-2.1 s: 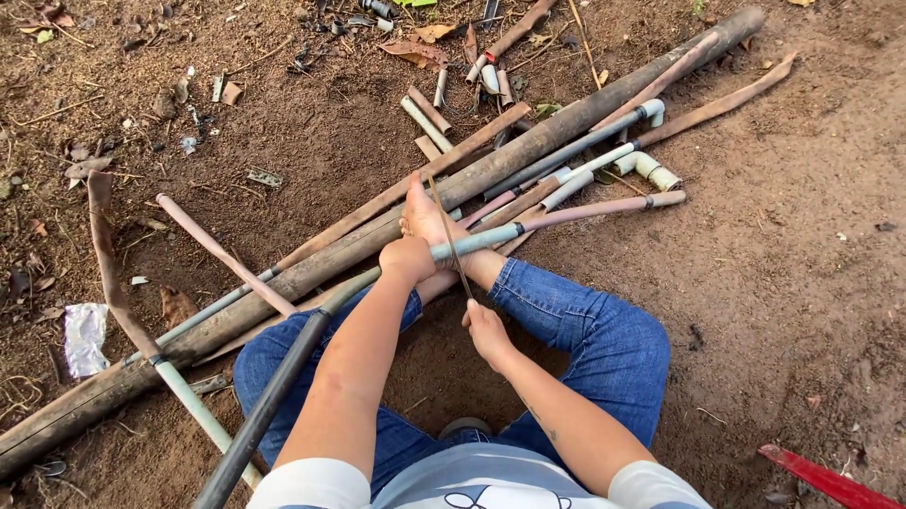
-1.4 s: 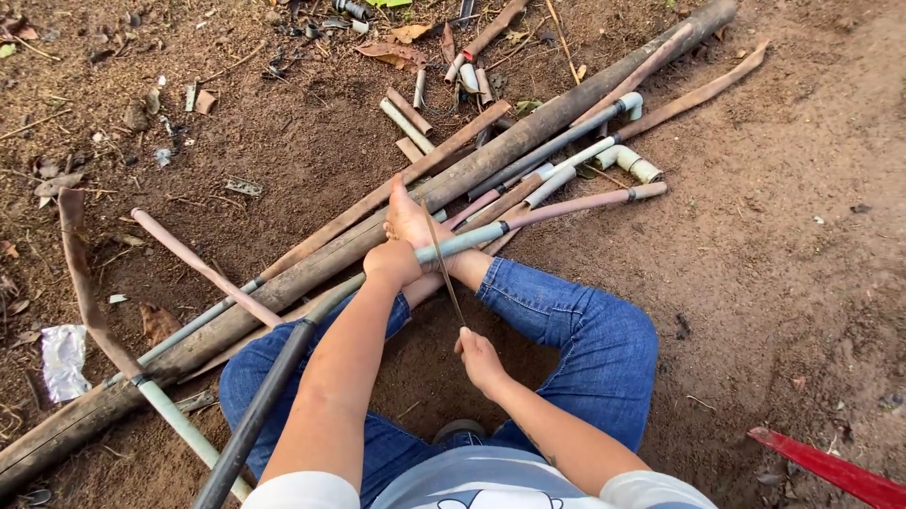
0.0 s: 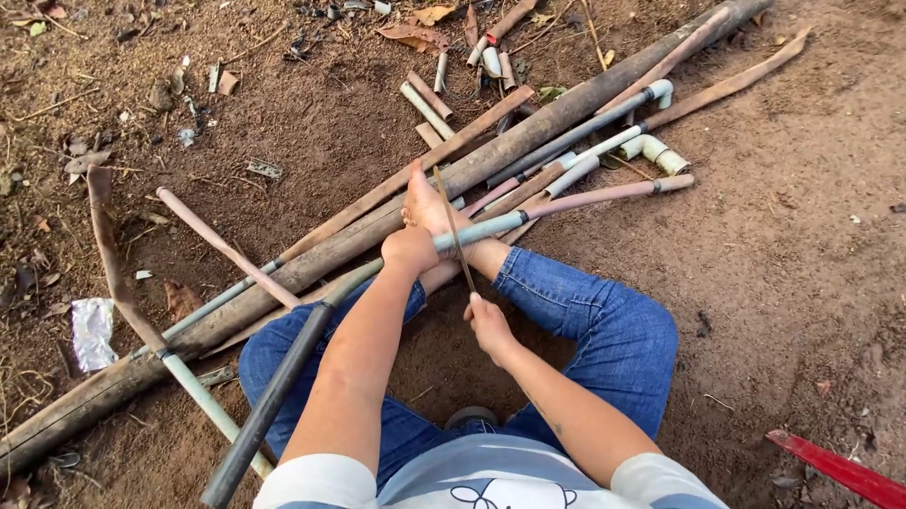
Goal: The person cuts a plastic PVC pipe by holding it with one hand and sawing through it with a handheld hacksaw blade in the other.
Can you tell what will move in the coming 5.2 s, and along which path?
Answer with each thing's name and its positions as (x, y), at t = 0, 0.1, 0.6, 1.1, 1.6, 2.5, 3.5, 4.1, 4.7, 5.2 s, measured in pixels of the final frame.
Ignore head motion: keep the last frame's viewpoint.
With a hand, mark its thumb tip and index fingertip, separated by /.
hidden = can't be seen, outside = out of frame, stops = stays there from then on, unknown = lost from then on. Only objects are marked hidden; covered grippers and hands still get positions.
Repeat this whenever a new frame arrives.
hacksaw blade: (454, 233) (460, 253) (462, 254) (462, 243) (459, 238) (448, 228) stops
right hand: (477, 295)/(467, 320) (481, 310)/(471, 335) (484, 314)/(473, 338) (484, 308)/(473, 332) (480, 303)/(471, 327) (469, 286)/(461, 312) (469, 281)/(461, 307) (469, 282)/(460, 309) stops

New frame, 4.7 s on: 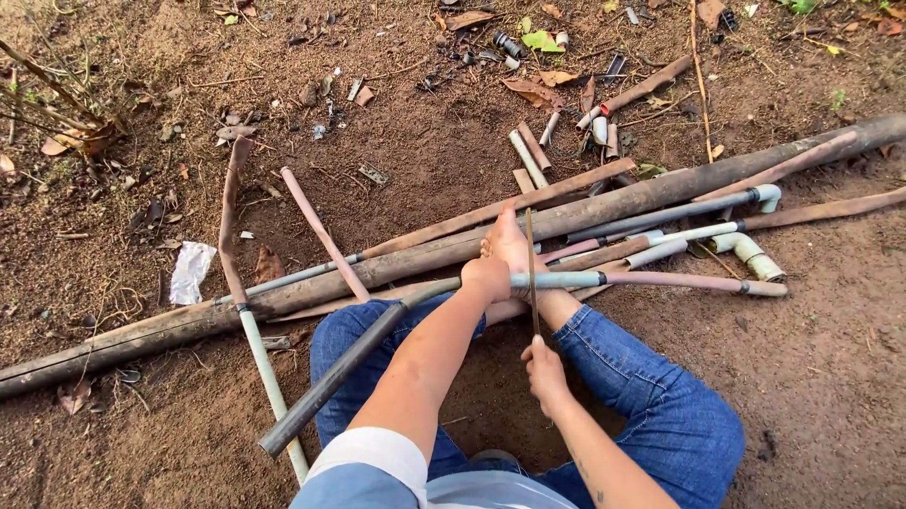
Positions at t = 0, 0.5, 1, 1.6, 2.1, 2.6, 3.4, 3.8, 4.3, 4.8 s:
hacksaw blade: (532, 276) (534, 269) (533, 266) (533, 270) (531, 297) (532, 270) (531, 300) (533, 284) (532, 272) (532, 266)
right hand: (540, 336)/(524, 358) (538, 331)/(521, 355) (538, 327)/(520, 350) (538, 334)/(521, 356) (532, 364)/(514, 385) (538, 325)/(522, 348) (535, 361)/(517, 383) (536, 346)/(521, 371) (535, 334)/(519, 358) (535, 326)/(517, 349)

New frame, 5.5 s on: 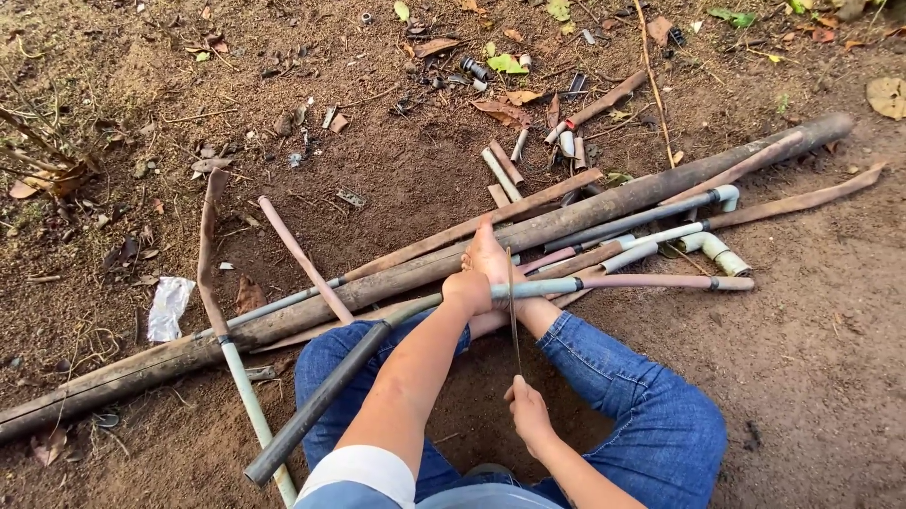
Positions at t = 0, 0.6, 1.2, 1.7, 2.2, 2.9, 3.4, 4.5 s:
hacksaw blade: (512, 314) (510, 308) (510, 291) (516, 301) (516, 309) (510, 276) (514, 288) (512, 285)
left hand: (484, 297)/(477, 297) (484, 302)/(474, 302) (483, 306)/(476, 307) (484, 315)/(479, 314) (482, 307)/(478, 307) stops
right hand: (520, 377)/(506, 401) (517, 373)/(505, 398) (521, 353)/(506, 378) (526, 372)/(509, 393) (522, 376)/(505, 397) (523, 341)/(506, 364) (525, 355)/(507, 377) (526, 348)/(509, 370)

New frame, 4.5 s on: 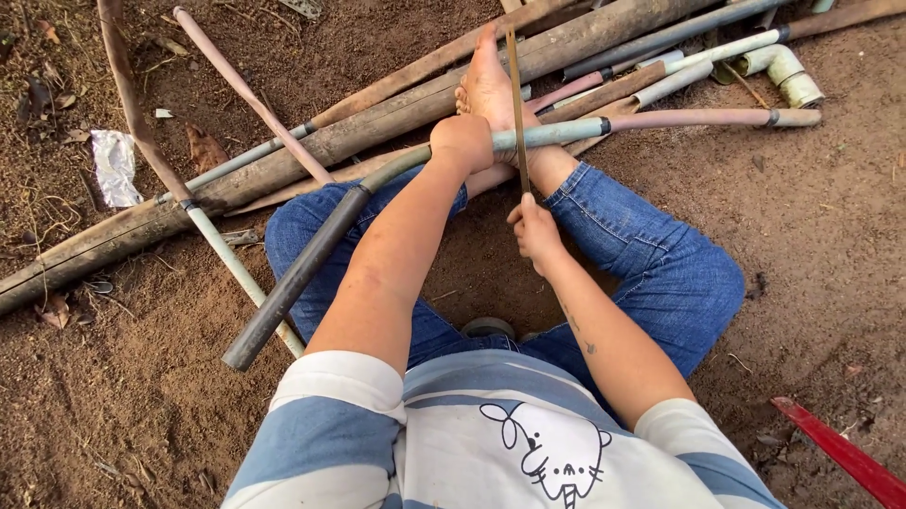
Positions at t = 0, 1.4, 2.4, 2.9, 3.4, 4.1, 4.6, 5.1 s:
hacksaw blade: (518, 116) (511, 148) (511, 133) (510, 125) (507, 114) (511, 146) (509, 131) (508, 117)
right hand: (532, 195)/(511, 221) (523, 217)/(505, 244) (521, 205)/(503, 235) (521, 197)/(505, 227) (520, 185)/(505, 216) (520, 215)/(503, 241) (520, 201)/(503, 231) (519, 188)/(503, 219)

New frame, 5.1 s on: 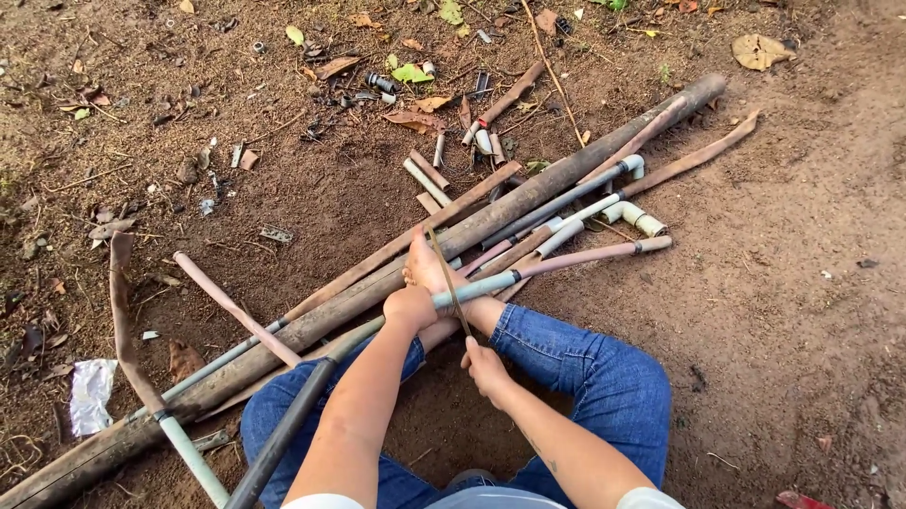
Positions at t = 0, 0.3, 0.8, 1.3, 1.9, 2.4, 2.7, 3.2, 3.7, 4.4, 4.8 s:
hacksaw blade: (450, 286) (457, 302) (462, 316) (465, 327) (462, 319) (462, 319) (452, 289) (453, 290) (459, 308) (452, 294) (458, 309)
right hand: (471, 338)/(464, 367) (478, 358)/(469, 388) (468, 377)/(470, 403) (474, 383)/(474, 408) (474, 383)/(473, 407) (472, 382)/(472, 406) (463, 348)/(460, 371) (462, 347)/(463, 370) (471, 364)/(471, 386) (463, 355)/(467, 374) (464, 372)/(465, 394)

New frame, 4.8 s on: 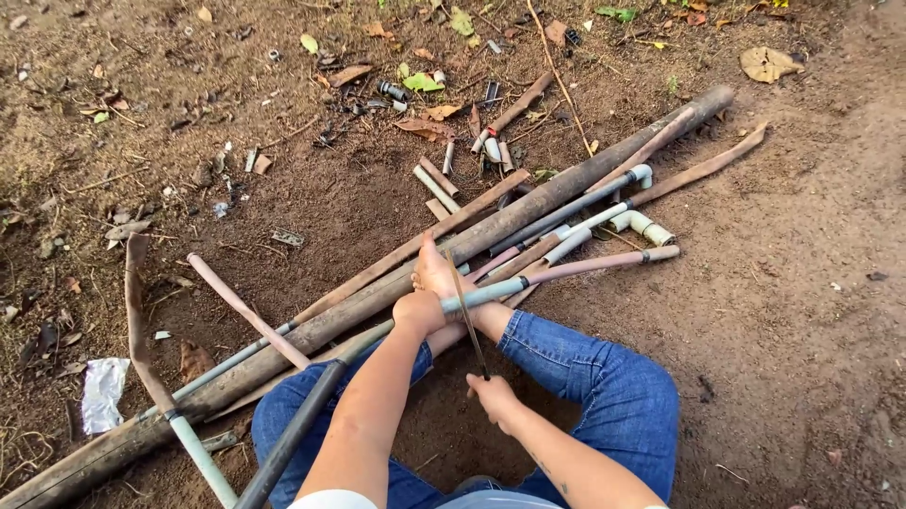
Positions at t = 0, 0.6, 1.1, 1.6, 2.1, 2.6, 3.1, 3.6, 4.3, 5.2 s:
hacksaw blade: (466, 314) (460, 303) (465, 316) (476, 321) (476, 325) (475, 335) (473, 336) (472, 340) (470, 323) (469, 332)
right hand: (471, 377)/(472, 400) (465, 365)/(468, 389) (472, 376)/(475, 401) (479, 386)/(485, 412) (478, 389)/(479, 416) (474, 396)/(475, 423) (473, 401)/(477, 428) (472, 403)/(474, 426) (465, 390)/(468, 416) (476, 393)/(478, 419)

